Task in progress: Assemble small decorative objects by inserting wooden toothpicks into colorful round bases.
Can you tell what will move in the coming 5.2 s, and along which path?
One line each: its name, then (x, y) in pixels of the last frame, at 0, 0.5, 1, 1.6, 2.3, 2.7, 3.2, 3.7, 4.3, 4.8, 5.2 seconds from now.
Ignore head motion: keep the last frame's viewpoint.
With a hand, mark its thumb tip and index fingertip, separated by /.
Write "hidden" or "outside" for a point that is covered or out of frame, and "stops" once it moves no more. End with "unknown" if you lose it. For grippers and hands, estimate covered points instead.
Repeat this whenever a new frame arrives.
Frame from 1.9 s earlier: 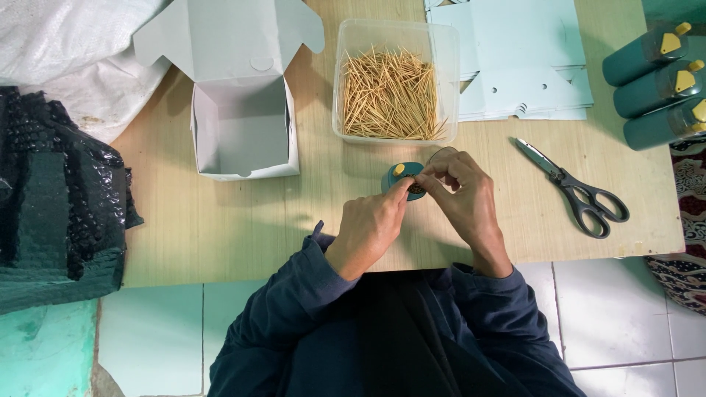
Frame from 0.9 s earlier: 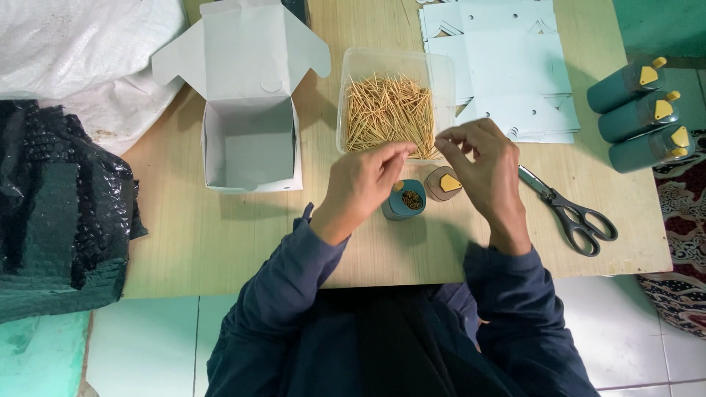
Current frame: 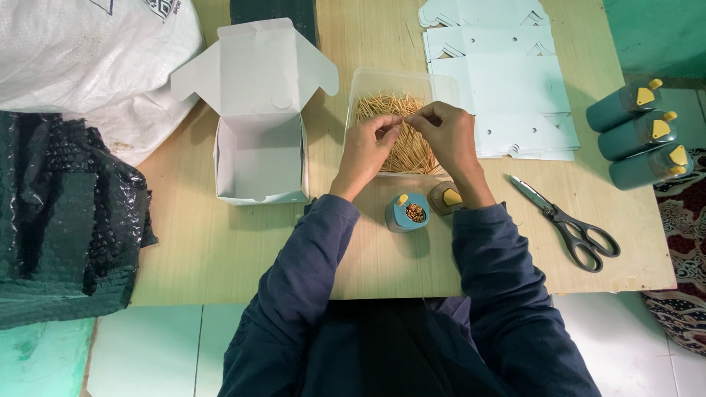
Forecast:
small bunch of wooden toothpicks: (402, 121) (405, 131) (405, 131) (395, 116) (384, 106) (382, 105) (392, 116) (385, 111) (388, 113) (395, 118) (400, 122)
left hand: (397, 128)/(401, 117) (404, 139)/(407, 133) (406, 139)/(408, 131) (397, 126)/(401, 121) (394, 117)/(395, 112) (390, 116)/(392, 111) (399, 126)/(399, 121) (393, 121)/(393, 119) (396, 121)/(395, 120) (400, 129)/(401, 127) (404, 129)/(406, 127)
right hand: (410, 119)/(412, 121) (417, 105)/(427, 114) (421, 95)/(429, 109) (419, 81)/(418, 98) (404, 126)/(406, 125) (407, 115)/(407, 116) (406, 111)/(406, 113) (404, 113)/(403, 111) (403, 123)/(403, 122) (422, 102)/(425, 99) (418, 101)/(420, 99)

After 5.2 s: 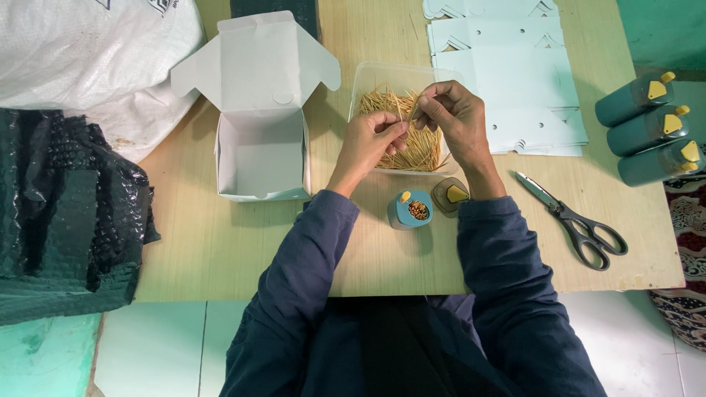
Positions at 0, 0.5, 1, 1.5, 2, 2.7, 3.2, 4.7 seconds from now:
small bunch of wooden toothpicks: (403, 118) (425, 166) (437, 207) (444, 223) (440, 225) (436, 227) stops
left hand: (406, 125)/(408, 123) (430, 178)/(429, 175) (442, 221)/(430, 236) (438, 229)/(428, 238) (418, 229)/(426, 221) (417, 234)/(425, 218) (413, 240)/(424, 222) (415, 250)/(430, 232)
right hand: (420, 97)/(423, 95) (435, 153)/(436, 151) (438, 209)/(440, 205) (447, 217)/(450, 217) (447, 221)/(451, 222) (446, 225)/(448, 221) (447, 219)/(447, 211) (459, 231)/(441, 227)

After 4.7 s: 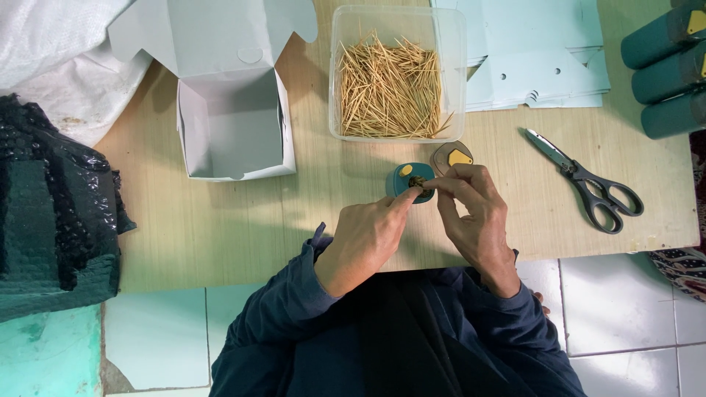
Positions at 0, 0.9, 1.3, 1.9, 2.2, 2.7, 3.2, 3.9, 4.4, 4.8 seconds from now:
small bunch of wooden toothpicks: hidden hidden hidden (392, 63) (392, 63) (390, 55) (359, 36) (361, 35) (365, 37) (380, 46)
left hand: (400, 209)/(415, 188) (380, 76)/(388, 64) (377, 72)/(383, 56) (399, 72)/(400, 67) (396, 75)/(398, 72) (398, 70)/(398, 68) (364, 46)/(370, 49) (367, 45)/(374, 51) (370, 49)/(376, 53) (385, 58)/(388, 63)
right hand: (447, 185)/(427, 182) (399, 72)/(398, 65) (397, 77)/(395, 74) (393, 52)/(393, 61) (393, 52)/(394, 58) (407, 48)/(402, 48) (386, 85)/(383, 77) (390, 94)/(398, 98) (387, 95)/(393, 95) (399, 53)/(400, 45)

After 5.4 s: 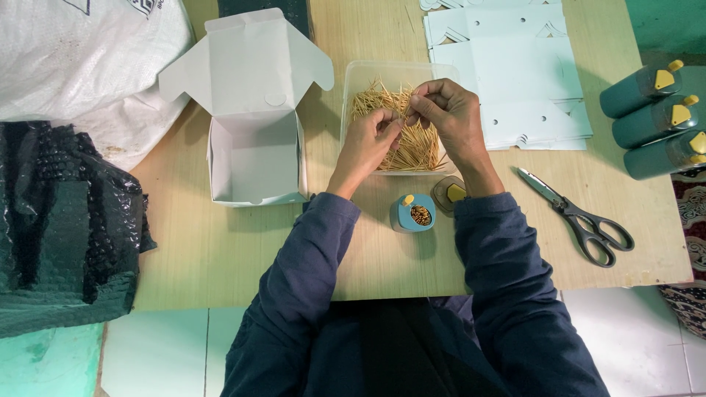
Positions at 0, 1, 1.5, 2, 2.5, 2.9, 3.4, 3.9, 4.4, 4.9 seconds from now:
small bunch of wooden toothpicks: (400, 114) (391, 101) (402, 111) (389, 98) (387, 100) (384, 98) (398, 106) (405, 113) (415, 114) (463, 199)
left hand: (402, 123)/(403, 123) (392, 112)/(394, 114) (406, 121)/(407, 122) (388, 110)/(392, 112) (388, 112)/(391, 112) (387, 111)/(389, 111) (400, 117)/(402, 121) (405, 121)/(405, 122) (416, 123)/(415, 121) (455, 211)/(450, 210)
right hand: (411, 99)/(414, 95) (400, 112)/(398, 114) (409, 102)/(410, 103) (406, 147)/(400, 150) (405, 120)/(403, 116) (400, 141)/(400, 137) (414, 107)/(417, 98) (412, 105)/(419, 102) (428, 95)/(431, 93) (475, 194)/(482, 182)

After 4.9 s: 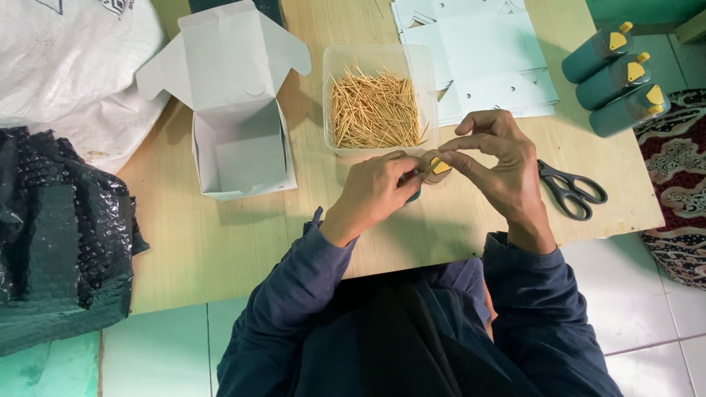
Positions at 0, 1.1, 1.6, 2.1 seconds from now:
small bunch of wooden toothpicks: (430, 162) (418, 190) (413, 191) (411, 194)
left hand: (424, 175)/(420, 177) (396, 197)/(398, 194) (395, 203)/(400, 192) (395, 206)/(404, 193)
right hand: (440, 155)/(445, 142) (431, 184)/(431, 182) (419, 188)/(421, 185) (414, 191)/(418, 189)

